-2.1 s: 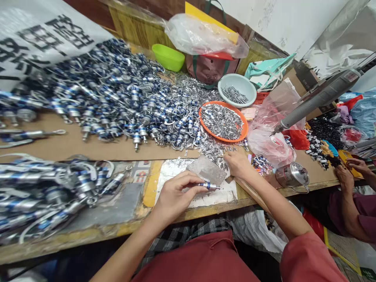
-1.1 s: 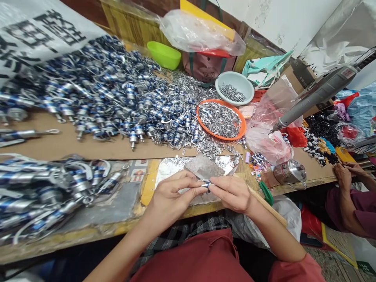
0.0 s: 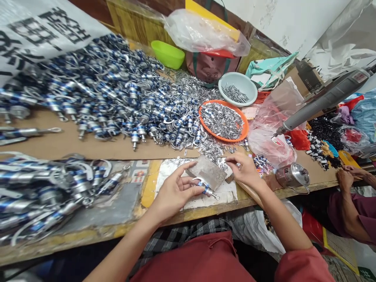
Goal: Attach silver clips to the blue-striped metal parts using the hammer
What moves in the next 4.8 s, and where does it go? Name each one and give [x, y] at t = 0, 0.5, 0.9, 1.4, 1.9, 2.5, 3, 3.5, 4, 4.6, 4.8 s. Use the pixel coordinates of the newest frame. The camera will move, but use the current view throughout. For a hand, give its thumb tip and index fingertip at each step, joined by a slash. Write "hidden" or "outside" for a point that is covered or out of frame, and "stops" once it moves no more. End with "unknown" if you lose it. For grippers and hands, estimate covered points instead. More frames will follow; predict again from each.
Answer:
wooden-handled hammer: [250, 192] [250, 192] [251, 194] [245, 200] [258, 196] stops
left hand: [205, 187]/[195, 164] [204, 188]/[200, 168] [204, 187]/[198, 166] [206, 187]/[192, 162] [203, 187]/[199, 186] [203, 188]/[204, 178] [202, 187]/[206, 187] [204, 189]/[206, 189] [208, 190]/[197, 169] stops
right hand: [227, 163]/[222, 163] [212, 188]/[199, 188] [243, 188]/[243, 181] [235, 195]/[217, 182] [245, 182]/[243, 176] [222, 167]/[218, 167] [208, 194]/[205, 183] [215, 194]/[204, 192] [226, 164]/[222, 165] [214, 180]/[204, 181] [212, 183]/[201, 185]

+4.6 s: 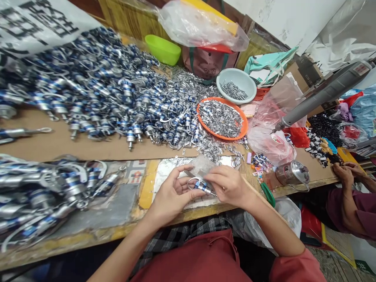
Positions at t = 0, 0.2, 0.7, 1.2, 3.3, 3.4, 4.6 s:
wooden-handled hammer: [253, 189] [253, 189] [253, 189] [255, 190] [247, 174] [247, 173] [254, 189]
left hand: [205, 189]/[194, 168] [205, 190]/[195, 167] [204, 190]/[207, 181] [205, 189]/[195, 163] unknown
right hand: [215, 180]/[204, 181] [212, 182]/[202, 185] [220, 187]/[206, 185] [246, 188]/[241, 177] [239, 170]/[240, 163] [238, 167]/[238, 160] [203, 175]/[193, 175]

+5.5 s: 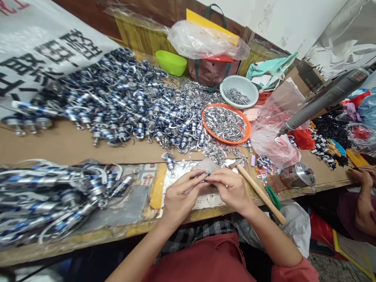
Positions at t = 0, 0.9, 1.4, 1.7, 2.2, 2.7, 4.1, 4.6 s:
blue-striped metal part: [204, 179] [206, 183] [207, 191] [206, 195] [208, 187] stops
left hand: [204, 182]/[208, 177] [200, 186]/[203, 185] [204, 189]/[204, 188] [206, 191]/[206, 192] [211, 189]/[204, 174] [209, 185]/[198, 166] stops
right hand: [213, 178]/[203, 182] [212, 191]/[204, 191] [208, 194]/[207, 191] [217, 201]/[206, 198] [212, 198]/[208, 191] [236, 152]/[231, 155] [212, 180]/[208, 182] [220, 173]/[216, 172]

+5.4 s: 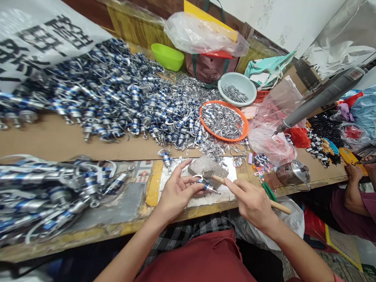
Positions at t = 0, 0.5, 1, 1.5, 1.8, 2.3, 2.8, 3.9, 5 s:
wooden-handled hammer: [247, 193] [260, 193] [260, 194] [262, 197] [262, 197] [262, 197] hidden hidden [258, 194]
left hand: [206, 182]/[192, 160] [205, 184]/[200, 172] [205, 184]/[206, 186] [206, 185]/[211, 177] [207, 187]/[208, 188] [212, 194]/[210, 178] [209, 185]/[198, 165] stops
right hand: [241, 193]/[223, 180] [251, 185]/[248, 179] [231, 164]/[224, 159] [207, 185]/[207, 187] [217, 195]/[210, 190] [217, 195]/[210, 191] [226, 160]/[219, 154] [207, 182]/[205, 187] [248, 187]/[248, 181]

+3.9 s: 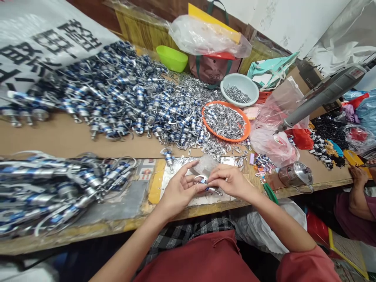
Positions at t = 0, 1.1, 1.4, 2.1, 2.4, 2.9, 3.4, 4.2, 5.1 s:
wooden-handled hammer: hidden [258, 195] [250, 190] [263, 197] [263, 198] [263, 201] stops
blue-striped metal part: [207, 185] [207, 186] [208, 186] [207, 185] [207, 185] [206, 183] [211, 189] [212, 191] [211, 198]
left hand: [208, 184]/[198, 162] [209, 184]/[199, 162] [209, 185]/[197, 161] [208, 185]/[204, 183] [207, 185]/[206, 185] [208, 188]/[210, 176] [208, 191]/[211, 189] [205, 193]/[215, 195] [205, 199]/[213, 202]
right hand: [207, 181]/[205, 186] [249, 187]/[249, 182] [244, 190]/[234, 175] [248, 182]/[244, 178] [230, 159]/[222, 156] [210, 187]/[207, 189] [223, 199]/[213, 200] [227, 200]/[215, 198] [220, 207]/[210, 205]

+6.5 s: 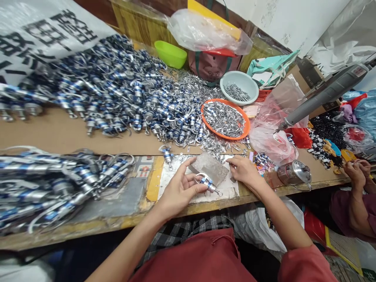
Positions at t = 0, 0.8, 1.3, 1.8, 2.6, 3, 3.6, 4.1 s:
wooden-handled hammer: [262, 199] [262, 199] [262, 199] [257, 194] [255, 184] [261, 191] hidden hidden
blue-striped metal part: [207, 184] [206, 182] [207, 183] [208, 184] [200, 183] [187, 180] [167, 174] [149, 170]
blue-striped metal part: [167, 154] [167, 154] [167, 154] [167, 154] [167, 154] [167, 154] [169, 158] [207, 178]
left hand: [209, 185]/[196, 158] [209, 184]/[198, 159] [208, 184]/[197, 159] [209, 184]/[197, 159] [200, 186]/[189, 159] [152, 163]/[152, 151] [170, 153]/[165, 155] [203, 178]/[205, 174]
right hand: [231, 166]/[225, 163] [216, 176]/[204, 176] [208, 176]/[198, 169] [245, 184]/[245, 179] [241, 176]/[235, 168] [239, 173]/[238, 171] [229, 157]/[223, 151] [228, 157]/[222, 158]

